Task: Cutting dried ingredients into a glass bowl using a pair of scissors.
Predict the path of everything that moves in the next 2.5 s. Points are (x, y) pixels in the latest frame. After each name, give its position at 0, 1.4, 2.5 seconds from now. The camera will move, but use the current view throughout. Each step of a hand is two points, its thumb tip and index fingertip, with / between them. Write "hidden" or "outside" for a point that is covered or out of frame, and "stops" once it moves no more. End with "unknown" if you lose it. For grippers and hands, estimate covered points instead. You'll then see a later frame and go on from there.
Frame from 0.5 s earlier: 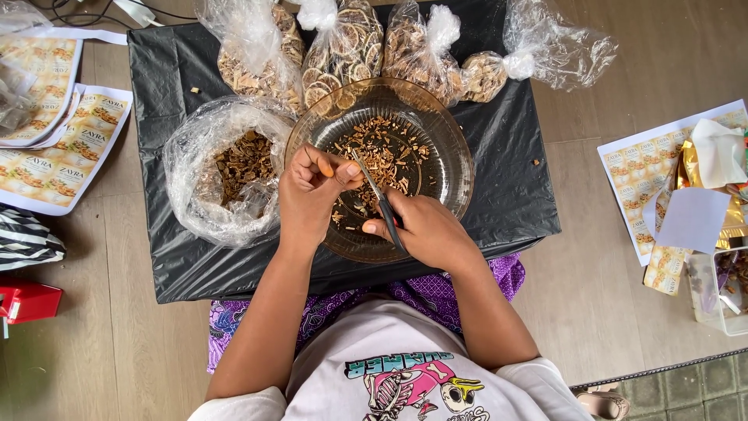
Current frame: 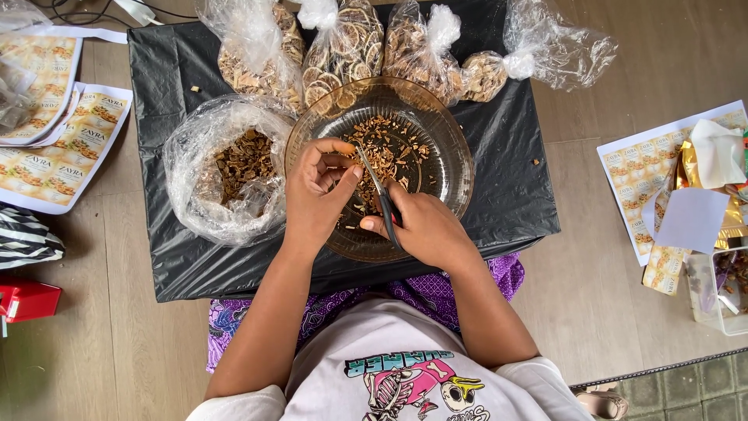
left hand: (362, 167)/(350, 151) (237, 150)/(242, 146) (337, 165)/(333, 157)
right hand: (369, 220)/(388, 212) (361, 221)/(376, 207) (362, 222)/(373, 201)

